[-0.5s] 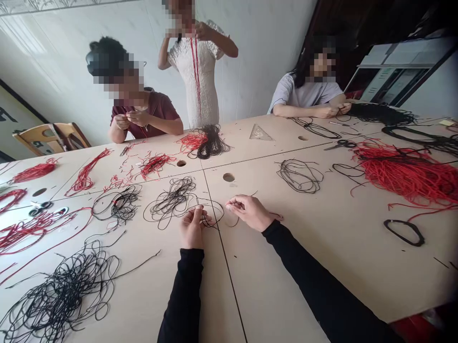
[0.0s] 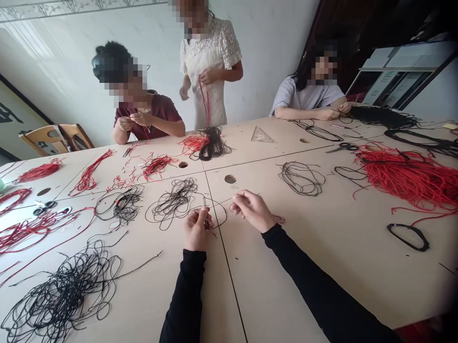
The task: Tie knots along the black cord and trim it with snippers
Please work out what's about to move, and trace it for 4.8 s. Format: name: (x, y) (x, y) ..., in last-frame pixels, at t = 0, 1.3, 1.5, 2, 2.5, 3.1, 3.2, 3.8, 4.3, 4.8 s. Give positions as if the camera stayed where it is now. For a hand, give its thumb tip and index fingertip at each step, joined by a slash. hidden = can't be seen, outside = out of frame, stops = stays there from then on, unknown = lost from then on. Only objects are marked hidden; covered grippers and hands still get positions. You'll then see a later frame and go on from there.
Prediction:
left hand: (209, 207)/(209, 213) (220, 211)/(219, 221) (221, 212)/(220, 220) (217, 210)/(219, 213) (216, 211)/(218, 210) (217, 211)/(217, 213) stops
right hand: (232, 199)/(232, 204) (224, 209)/(224, 213) (223, 210)/(223, 213) (222, 211)/(224, 217) (222, 212)/(222, 217) (222, 214)/(222, 220) (221, 214)/(222, 220) (221, 215)/(221, 219) (222, 211)/(214, 207) (220, 210)/(220, 215)

